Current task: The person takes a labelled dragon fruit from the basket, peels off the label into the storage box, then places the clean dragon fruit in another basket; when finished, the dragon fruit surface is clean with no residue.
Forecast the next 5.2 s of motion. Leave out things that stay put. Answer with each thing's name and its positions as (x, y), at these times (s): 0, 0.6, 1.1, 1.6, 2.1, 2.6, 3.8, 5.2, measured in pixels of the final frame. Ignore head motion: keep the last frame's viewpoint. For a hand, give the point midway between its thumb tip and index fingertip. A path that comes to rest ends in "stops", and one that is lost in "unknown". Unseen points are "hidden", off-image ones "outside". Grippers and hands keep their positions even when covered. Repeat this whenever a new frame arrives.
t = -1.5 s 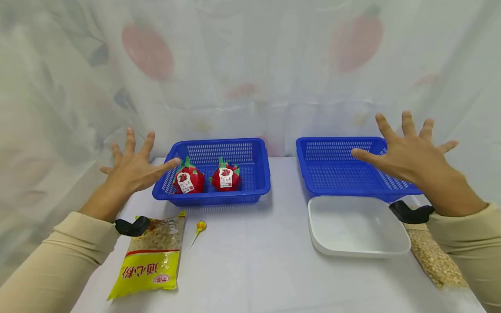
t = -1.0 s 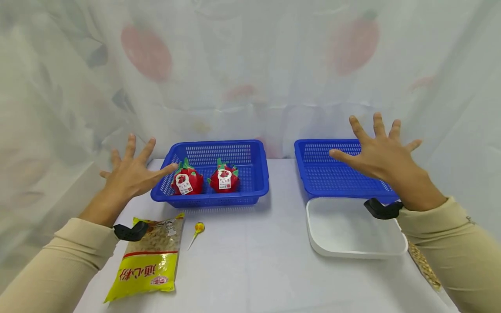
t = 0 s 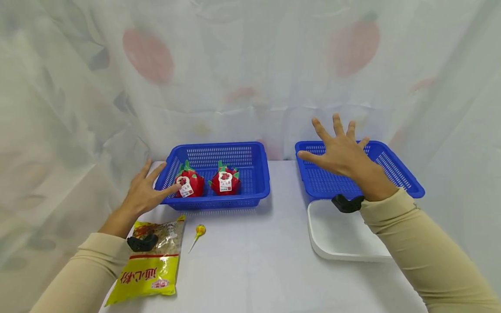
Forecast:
red dragon fruit with green tips: (225, 182) (225, 182) (225, 182) (225, 182) (225, 182) (225, 182) (223, 182) (252, 172)
white fruit label with red print: (225, 182) (225, 182) (225, 182) (225, 182) (225, 182) (225, 182) (223, 179) (264, 170)
left hand: (164, 174) (167, 182) (166, 188) (166, 188) unknown
right hand: (304, 135) (282, 136) (263, 134) (234, 139) (216, 151) (215, 165) (215, 179) (249, 169)

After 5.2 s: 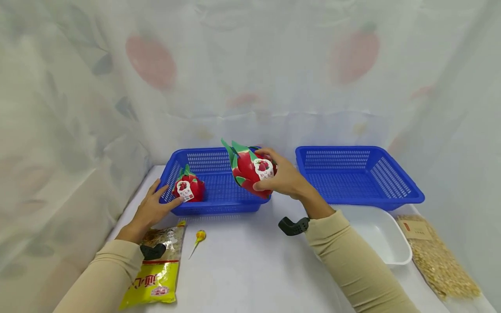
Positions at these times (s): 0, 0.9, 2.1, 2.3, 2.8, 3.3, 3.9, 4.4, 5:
red dragon fruit with green tips: (252, 170) (257, 223) (253, 245) (253, 246) stops
white fruit label with red print: (264, 169) (273, 221) (265, 239) stops
left hand: (167, 192) (167, 192) (167, 191) (166, 190) (162, 177) (184, 189) (214, 219) (236, 235) (250, 243)
right hand: (249, 170) (258, 221) (257, 238) stops

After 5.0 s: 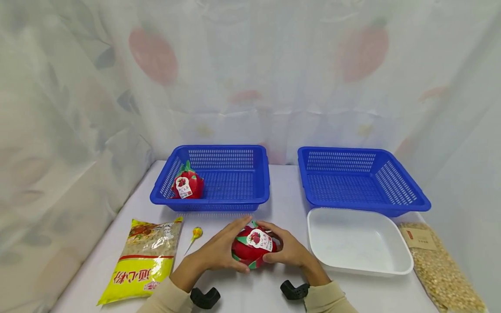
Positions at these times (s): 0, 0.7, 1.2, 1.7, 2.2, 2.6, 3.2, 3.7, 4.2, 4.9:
white fruit label with red print: (260, 240) (258, 240) (258, 240) (259, 241) (267, 229) (282, 208) (328, 207) (329, 224) (325, 237) (327, 237)
right hand: (254, 241) (250, 229) (243, 235) (247, 236) (258, 222) (278, 200) (326, 199) (329, 216) (321, 230) (322, 239)

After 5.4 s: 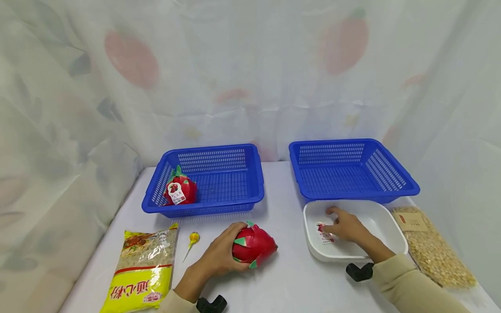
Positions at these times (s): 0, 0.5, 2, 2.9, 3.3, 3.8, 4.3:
red dragon fruit with green tips: (252, 245) (252, 245) (253, 246) (273, 228) (296, 193) (328, 168) (345, 172)
left hand: (245, 247) (245, 247) (245, 247) (266, 229) (289, 193) (321, 167) (339, 171)
right hand: (321, 223) (336, 203) (397, 179) (394, 185) stops

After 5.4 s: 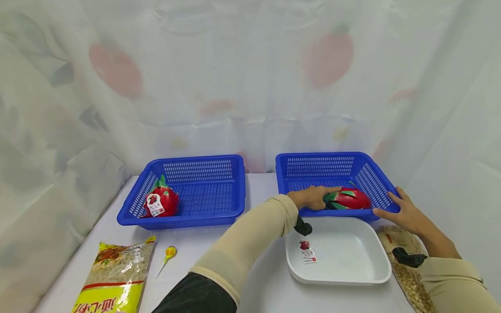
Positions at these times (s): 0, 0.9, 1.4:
left hand: (328, 197) (330, 169) (291, 146)

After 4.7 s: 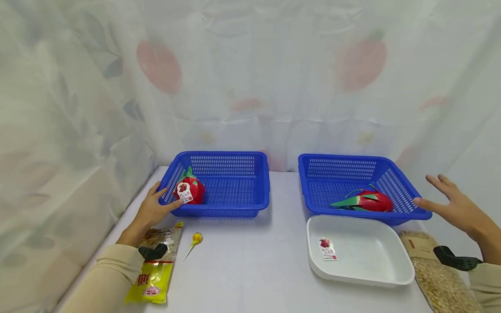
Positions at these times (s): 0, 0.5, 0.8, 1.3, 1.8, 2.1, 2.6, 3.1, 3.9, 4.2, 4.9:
right hand: (420, 189) (405, 174) (387, 164) (333, 147) (275, 144) (246, 150) (216, 158) (203, 170) (191, 183) (186, 186) (182, 190)

